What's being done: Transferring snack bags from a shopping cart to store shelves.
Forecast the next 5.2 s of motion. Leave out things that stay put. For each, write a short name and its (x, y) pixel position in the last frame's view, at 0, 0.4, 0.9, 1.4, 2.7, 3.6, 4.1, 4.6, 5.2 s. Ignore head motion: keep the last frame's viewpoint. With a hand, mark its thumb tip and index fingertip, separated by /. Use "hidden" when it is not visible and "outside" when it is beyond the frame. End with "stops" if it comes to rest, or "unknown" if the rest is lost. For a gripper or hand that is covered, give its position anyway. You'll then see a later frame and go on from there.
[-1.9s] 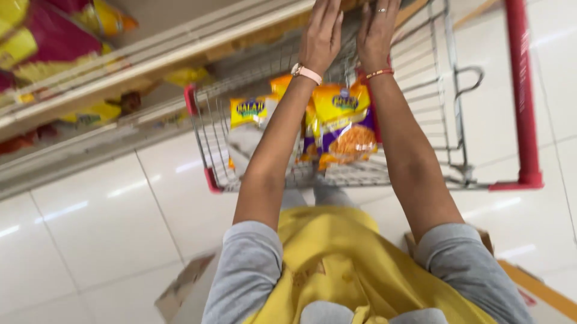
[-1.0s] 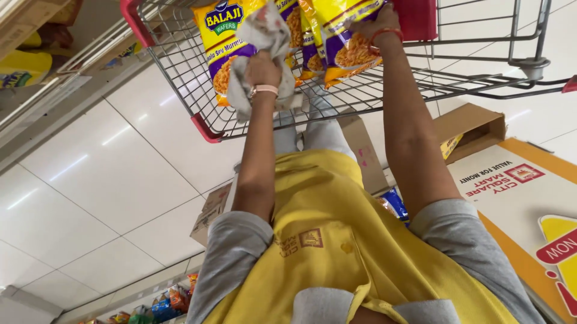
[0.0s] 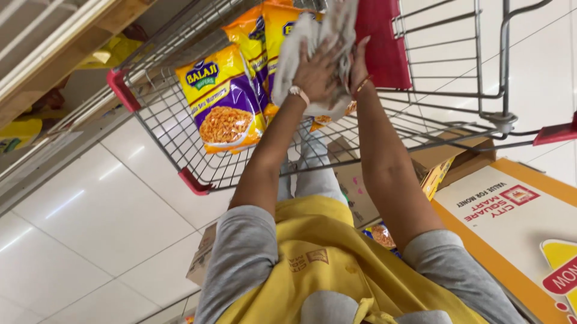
grey patterned cloth: (317, 59) (285, 61) (284, 49) (279, 88) (243, 126) stops
yellow and purple Balaji snack bag: (302, 54) (301, 55) (300, 55) (303, 54) (291, 66) outside hidden hidden hidden
left hand: (346, 81)/(349, 50) (301, 60)/(283, 38) (306, 48)/(301, 21) (285, 96)/(272, 79) (289, 92)/(270, 64) (241, 19)/outside unknown
right hand: (372, 37)/(339, 40) (352, 39)/(324, 47) (347, 39)/(330, 46) (316, 70)/(327, 47) (317, 78)/(319, 54) (254, 21)/outside unknown

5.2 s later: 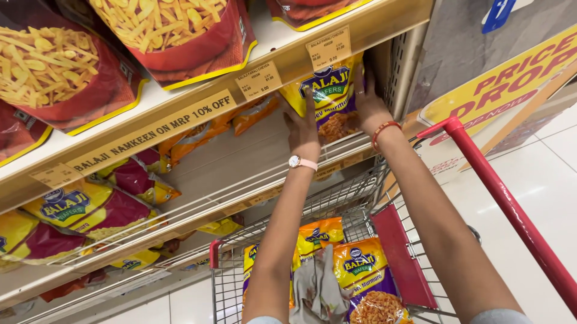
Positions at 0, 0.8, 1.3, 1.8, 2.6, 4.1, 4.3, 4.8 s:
grey patterned cloth: (317, 290) (317, 290) (317, 290) (317, 290) (358, 301) (359, 282) (364, 295) outside
yellow and purple Balaji snack bag: (368, 283) (368, 283) (368, 283) (368, 283) (367, 277) (340, 269) (339, 281) (322, 286)
right hand: (348, 127)/(364, 64) (363, 120)/(374, 83) unknown

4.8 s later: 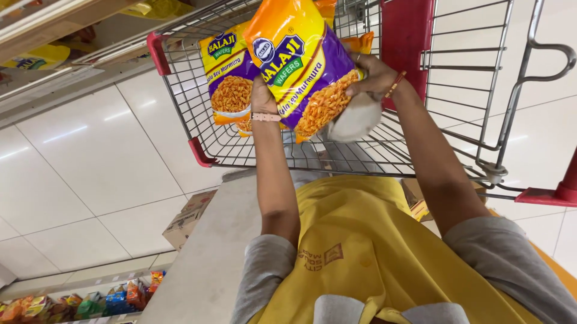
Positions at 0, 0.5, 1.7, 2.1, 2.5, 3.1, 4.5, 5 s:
yellow and purple Balaji snack bag: (299, 67) (304, 58) outside outside outside outside outside outside
left hand: (274, 66)/(283, 61) (245, 53)/(253, 39) (329, 55)/(301, 23) (336, 15)/outside outside outside outside outside
right hand: (345, 88)/(339, 68) (339, 97)/(339, 55) (352, 57)/(361, 15) (370, 16)/outside outside outside unknown

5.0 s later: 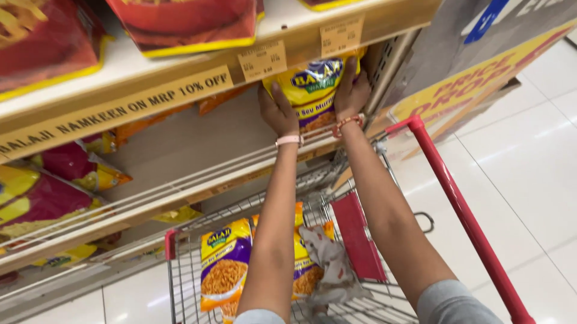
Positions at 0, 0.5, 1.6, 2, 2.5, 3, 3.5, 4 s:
grey patterned cloth: (332, 268) (332, 268) (321, 282) (285, 274) (262, 307) (238, 312) (206, 316) outside
yellow and purple Balaji snack bag: (314, 90) (296, 129) stops
yellow and purple Balaji snack bag: (308, 261) (308, 261) (315, 261) (311, 252) (266, 273) (277, 291) (299, 295) (267, 293)
left hand: (275, 83)/(267, 73) (303, 136)/(285, 121) (309, 258)/(289, 256) (304, 268)/(297, 260) (246, 306)/(257, 285) (233, 309)/(245, 285) (251, 312)/(261, 290) (211, 318)/(225, 289)
right hand: (351, 59)/(348, 76) (322, 135)/(337, 115) (331, 271)/(327, 262) (303, 269)/(299, 262) (276, 321)/(264, 304) (274, 306)/(262, 284) (272, 265)/(268, 242) (317, 286)/(312, 277)

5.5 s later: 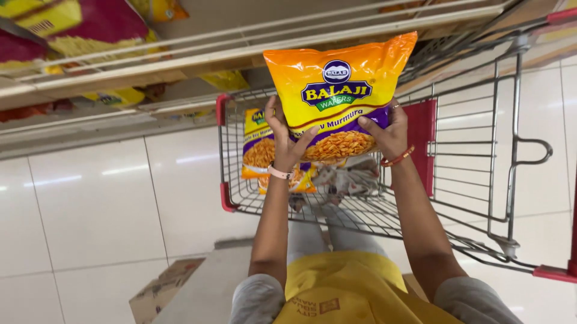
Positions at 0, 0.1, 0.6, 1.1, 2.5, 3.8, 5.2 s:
grey patterned cloth: (347, 178) (347, 178) (347, 178) (347, 178) (347, 178) (337, 119) (286, 101)
yellow and purple Balaji snack bag: (338, 101) (333, 86) outside outside hidden hidden hidden
yellow and purple Balaji snack bag: (326, 123) (326, 123) (326, 123) (326, 123) (326, 123) (339, 124) (295, 143)
left hand: (314, 126)/(277, 96) (316, 117)/(276, 81) (312, 25)/outside outside (303, 73)/(302, 67) (331, 111)/(324, 108) (268, 148)/(272, 144)
right hand: (359, 119)/(370, 96) (359, 104)/(370, 81) outside outside unknown

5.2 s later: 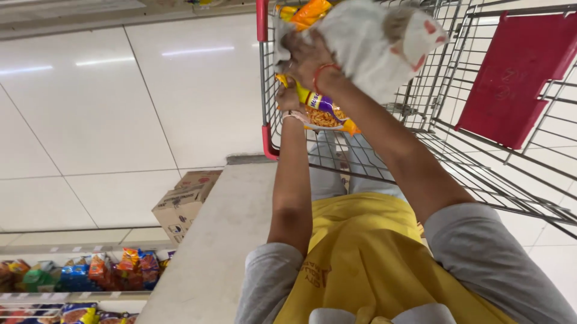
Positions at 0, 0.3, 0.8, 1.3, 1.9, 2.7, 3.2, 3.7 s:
grey patterned cloth: (374, 45) (390, 35) (390, 16) (395, 115) stops
yellow and purple Balaji snack bag: (320, 72) (323, 66) (331, 56) (318, 64) (325, 65) (360, 46) outside outside
left hand: (287, 76)/(292, 71) (292, 71)/(295, 69) (288, 65)/(291, 64) (280, 61)/(282, 60) (320, 86)/(314, 76) (341, 94)/(313, 52) (376, 18)/outside outside
right hand: (293, 70)/(289, 58) (334, 37)/(337, 14) (384, 44)/(392, 30) (345, 86)/(357, 55) (364, 103)/(373, 70) (377, 103)/(387, 72) (433, 18)/outside unknown

